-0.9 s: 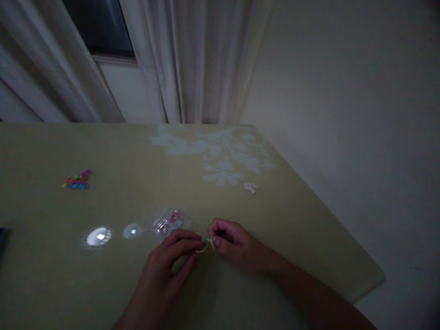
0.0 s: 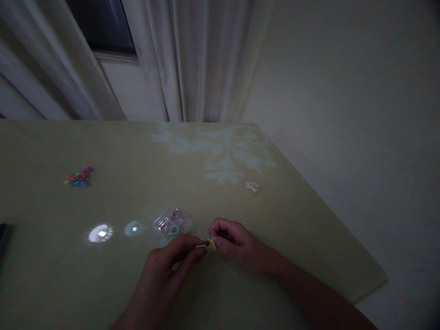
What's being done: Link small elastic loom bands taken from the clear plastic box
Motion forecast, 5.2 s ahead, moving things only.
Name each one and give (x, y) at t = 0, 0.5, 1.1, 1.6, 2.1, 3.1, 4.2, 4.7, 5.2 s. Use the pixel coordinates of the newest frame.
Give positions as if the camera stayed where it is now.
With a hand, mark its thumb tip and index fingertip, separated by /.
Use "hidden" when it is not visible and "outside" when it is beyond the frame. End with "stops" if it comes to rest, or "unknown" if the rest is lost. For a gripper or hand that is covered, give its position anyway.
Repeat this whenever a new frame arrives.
yellow loom bands: (208, 244) (208, 244) (210, 250) (210, 248) (209, 250) (205, 248) (204, 255) (182, 224) (186, 224)
left hand: (202, 249)/(206, 249) (203, 249)/(208, 252) (204, 253)/(206, 262) (205, 256)/(202, 265) (203, 255)/(206, 261) (196, 250)/(202, 246) (197, 255)/(204, 255) (172, 226)/(183, 218) (185, 235)/(179, 204)
right hand: (212, 240)/(215, 244) (211, 243)/(216, 246) (211, 243)/(215, 246) (211, 242)/(214, 245) (210, 244)/(213, 246) (207, 248)/(211, 247) (206, 253)/(203, 253) (235, 197)/(242, 183) (243, 193)/(248, 185)

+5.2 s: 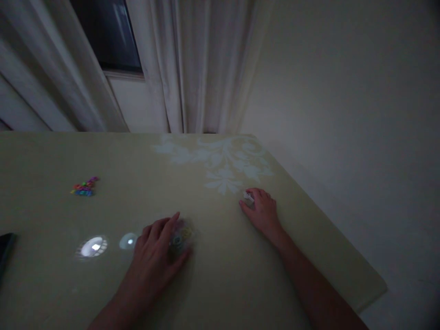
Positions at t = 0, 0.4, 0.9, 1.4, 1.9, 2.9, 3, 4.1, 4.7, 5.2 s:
clear plastic box: (180, 236) (204, 254) (208, 254) (212, 251) (209, 247) (258, 197) (258, 197) (234, 207) (194, 252) (192, 242)
clear lid with white label: (249, 197) (206, 247) (211, 240) (211, 239) (210, 237) (260, 191) (260, 191) (236, 201) (199, 253) (236, 205)
yellow loom bands: (187, 234) hidden hidden hidden hidden hidden hidden hidden hidden (200, 242)
left hand: (186, 245)/(181, 213) (200, 266)/(201, 227) (197, 269)/(210, 242) (200, 264)/(216, 244) (205, 262)/(217, 243) (217, 227)/(216, 218) (214, 226)/(212, 217) (217, 228)/(213, 219) (192, 266)/(193, 231) (191, 253)/(189, 221)
right hand: (243, 202)/(247, 194) (210, 274)/(202, 244) (215, 277)/(204, 255) (215, 273)/(207, 250) (209, 262)/(206, 243) (190, 235)/(182, 231) (187, 234)/(179, 238) (230, 199)/(226, 198) (201, 273)/(192, 241) (226, 211)/(231, 195)

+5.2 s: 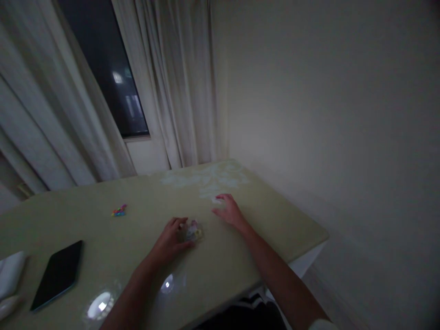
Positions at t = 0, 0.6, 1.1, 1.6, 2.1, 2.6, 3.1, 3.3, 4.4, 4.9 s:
clear plastic box: (192, 232) (193, 226) (185, 222) (175, 225) (178, 226) stops
clear lid with white label: (218, 202) (228, 203) stops
pink loom bands: (194, 225) hidden hidden hidden hidden hidden hidden hidden (202, 245) (202, 245)
left hand: (192, 240)/(189, 220) (182, 231)/(195, 217) (179, 226)/(183, 210) (176, 229)/(169, 217) (192, 229)/(193, 221) (206, 233)/(207, 231) (200, 222)/(201, 218) (189, 214)/(192, 214) (186, 221)/(186, 221) (187, 215)/(187, 214)
right hand: (215, 210)/(217, 199) (191, 239)/(194, 223) (190, 241)/(194, 217) (190, 233)/(190, 231) (197, 222)/(195, 222) (208, 233)/(204, 225) (207, 222)/(202, 222) (207, 223)/(202, 218) (204, 231)/(192, 227) (205, 223)/(195, 224)

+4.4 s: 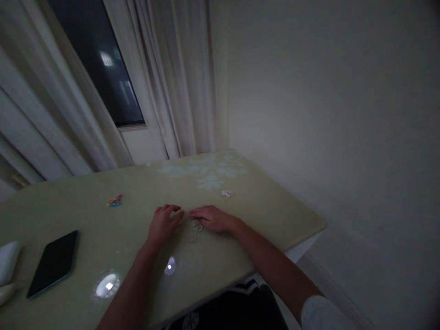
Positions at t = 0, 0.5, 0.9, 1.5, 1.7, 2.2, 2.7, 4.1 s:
pink loom bands: (192, 239) (192, 239) (192, 239) (192, 239) (192, 239) hidden hidden (193, 229)
left hand: (183, 211)/(182, 211) (183, 206)/(183, 204) (195, 231)/(200, 232) (192, 232)/(195, 236) (189, 234)/(196, 236) (187, 244)/(192, 250) (185, 248)/(194, 251) (185, 232)/(193, 230)
right hand: (200, 221)/(188, 217) (201, 213)/(191, 214) (202, 229)/(199, 225) (204, 221)/(203, 225) (203, 223)/(203, 224) (199, 232)/(198, 232) (199, 225)/(199, 224) (203, 228)/(204, 225)

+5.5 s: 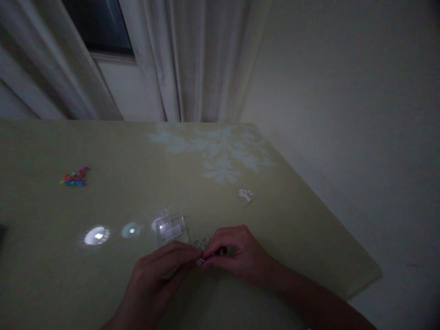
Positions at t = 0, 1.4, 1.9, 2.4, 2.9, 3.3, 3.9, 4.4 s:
pink loom bands: (200, 261) (193, 253) (194, 253) (205, 265) (202, 266) (201, 262) (197, 261) hidden
left hand: (190, 260)/(202, 258) (182, 251)/(193, 248) (186, 252)/(195, 249) (192, 262)/(205, 261) (191, 266)/(202, 260) (189, 265)/(199, 260) (185, 256)/(198, 252) (148, 249)/(173, 243)
right hand: (201, 269)/(200, 263) (211, 249)/(210, 249) (211, 251)/(214, 247) (212, 269)/(213, 262) (205, 270)/(207, 268) (207, 253)/(210, 252) (201, 255)/(203, 254) (213, 236)/(211, 236)

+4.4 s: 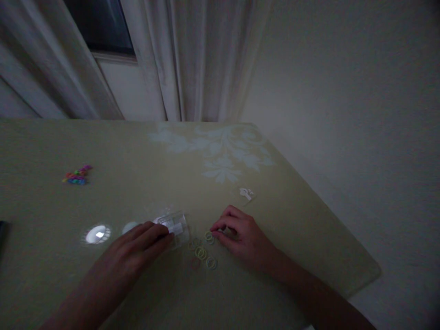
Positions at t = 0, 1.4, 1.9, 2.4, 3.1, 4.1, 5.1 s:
yellow loom bands: (201, 253) (205, 245) (202, 246) (197, 247) (193, 249) (196, 252) (203, 259)
left hand: (150, 246)/(174, 240) (179, 251)/(193, 249) (191, 248)/(196, 247) (195, 251)/(193, 252) (188, 246)/(197, 240) (186, 250)/(198, 247) (195, 258)/(206, 255)
right hand: (214, 234)/(212, 234) (207, 242)/(207, 241) (204, 248)/(207, 245) (209, 234)/(207, 236) (211, 236)/(211, 233) (212, 254)/(210, 251) (207, 257)/(207, 258)

